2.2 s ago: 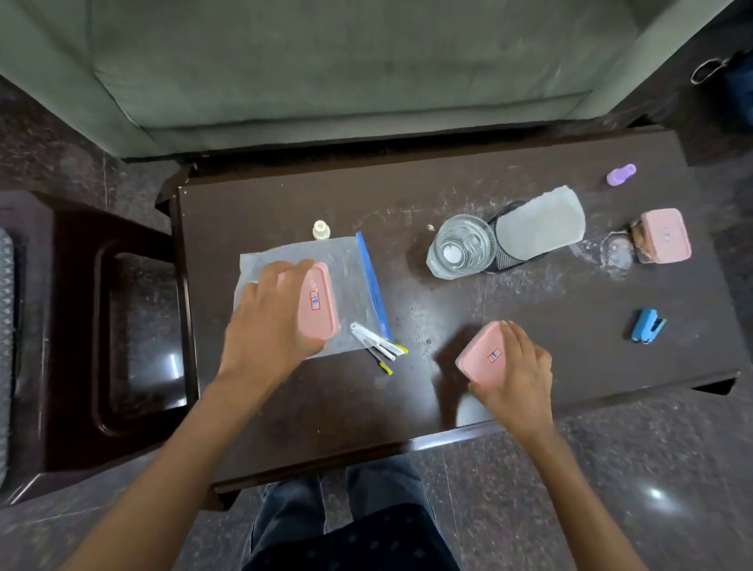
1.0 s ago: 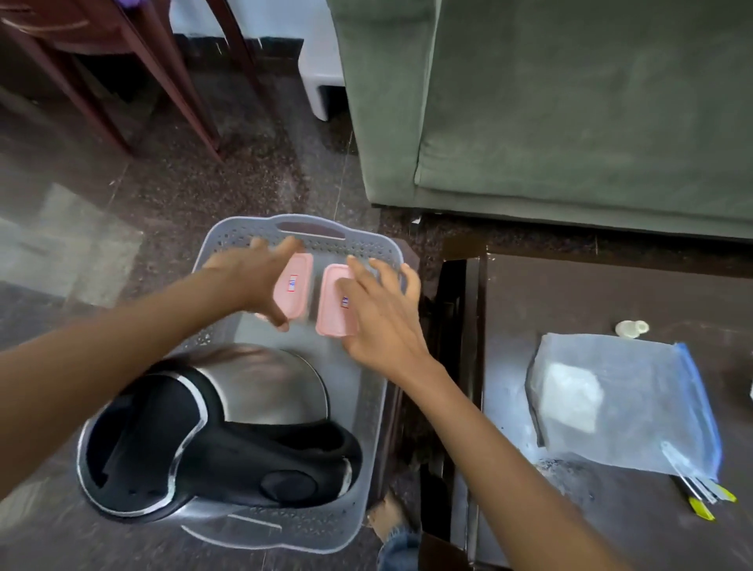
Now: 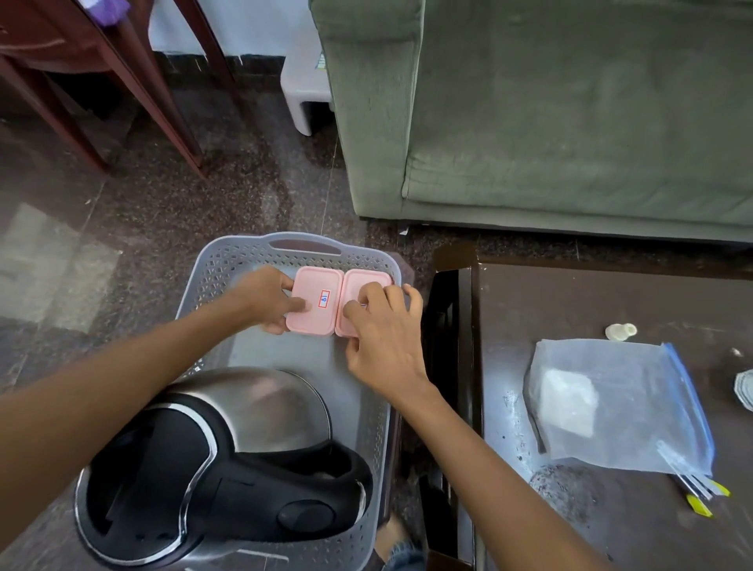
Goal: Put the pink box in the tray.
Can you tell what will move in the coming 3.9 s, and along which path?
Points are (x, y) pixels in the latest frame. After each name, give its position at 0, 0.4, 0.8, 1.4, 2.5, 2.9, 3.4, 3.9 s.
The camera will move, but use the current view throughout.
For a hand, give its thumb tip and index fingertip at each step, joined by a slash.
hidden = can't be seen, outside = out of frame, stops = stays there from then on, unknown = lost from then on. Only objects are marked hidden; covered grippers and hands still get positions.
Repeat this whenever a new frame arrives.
pink lidded box: (361, 294) (364, 311) stops
pink lidded box: outside outside outside outside outside (316, 229) (267, 299) (267, 289)
left hand: (306, 306)/(301, 307) (430, 288)/(415, 286) outside outside outside (343, 263)/(288, 195) (285, 312)/(242, 275) (256, 301)/(267, 281)
right hand: (360, 339)/(357, 324) (442, 325)/(434, 325) outside outside outside (506, 329)/(514, 267) (364, 352)/(347, 338) (380, 341)/(363, 339)

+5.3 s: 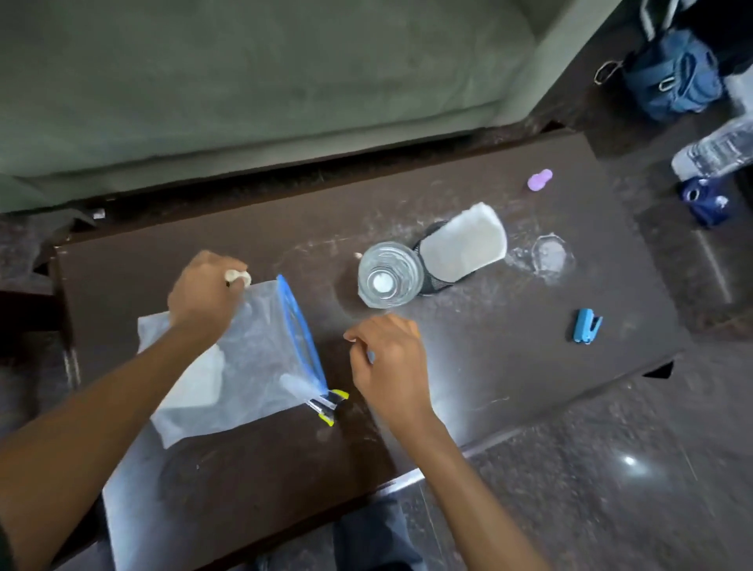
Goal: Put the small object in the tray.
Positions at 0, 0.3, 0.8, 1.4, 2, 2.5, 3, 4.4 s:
small white bottle: (238, 278) (346, 211) (476, 170) (436, 151) outside outside outside outside
small purple bottle: (539, 180) (539, 180) (517, 168) (473, 144) outside outside outside hidden
left hand: (242, 279)/(248, 271) (346, 210)/(356, 194) (477, 161)/(487, 154) (435, 147)/(449, 131) outside outside outside outside
right hand: (362, 347)/(349, 340) (452, 258)/(438, 259) (548, 189)/(542, 171) (488, 139)/(476, 122) outside outside outside outside

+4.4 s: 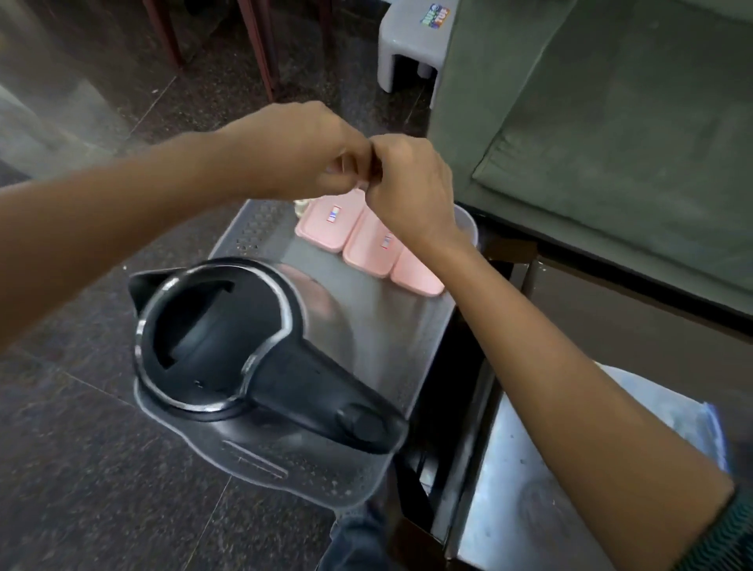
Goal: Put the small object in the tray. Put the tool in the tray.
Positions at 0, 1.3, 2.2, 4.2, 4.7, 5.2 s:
bunch of white and yellow tools: (697, 532) (697, 532) outside (394, 347) stops
small blue stapler: outside outside outside (481, 371) (383, 304) (389, 308)
left hand: (350, 174)/(367, 181) (715, 549)/(726, 547) outside unknown
right hand: (385, 173)/(372, 168) outside outside (484, 364)/(497, 350) (393, 313)/(403, 308) (413, 316)/(415, 309)

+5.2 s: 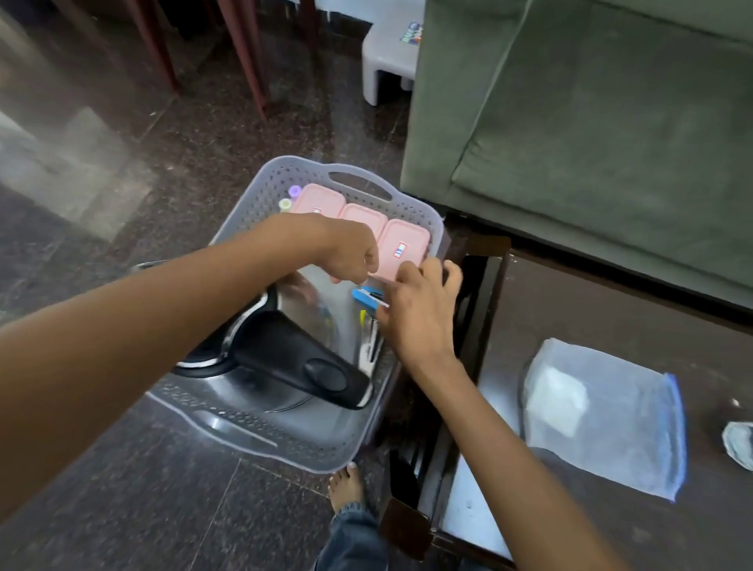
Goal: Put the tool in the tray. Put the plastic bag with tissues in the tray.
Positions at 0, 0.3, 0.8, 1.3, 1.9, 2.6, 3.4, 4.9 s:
clear zip bag with tissues: (604, 416) (604, 416) (604, 416) (626, 414) (612, 413) (623, 409) (648, 431) (620, 286)
left hand: (357, 274)/(373, 279) (498, 306)/(506, 301) (595, 388)/(606, 365) (598, 390)/(598, 358) (573, 378)/(569, 391) (553, 410)/(567, 367) (574, 383)/(583, 393) (524, 244)/(586, 168)
right hand: (389, 302)/(393, 298) (502, 358)/(492, 351) (630, 456)/(627, 432) (663, 468)/(663, 448) (648, 477)/(673, 479) (678, 454)/(693, 411) (697, 442)/(697, 431) (658, 369)/(686, 275)

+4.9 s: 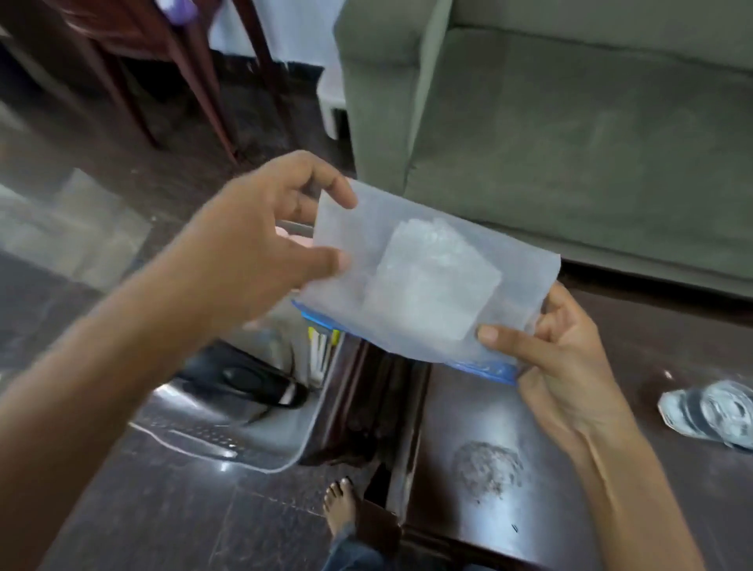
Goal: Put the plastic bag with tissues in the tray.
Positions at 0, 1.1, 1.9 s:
clear zip bag with tissues: (426, 283) (258, 282) (272, 286)
left hand: (351, 260)/(361, 208) (209, 253)/(226, 241) (253, 277)/(281, 267)
right hand: (479, 341)/(495, 268) (285, 282)/(296, 259) (330, 327)/(324, 332)

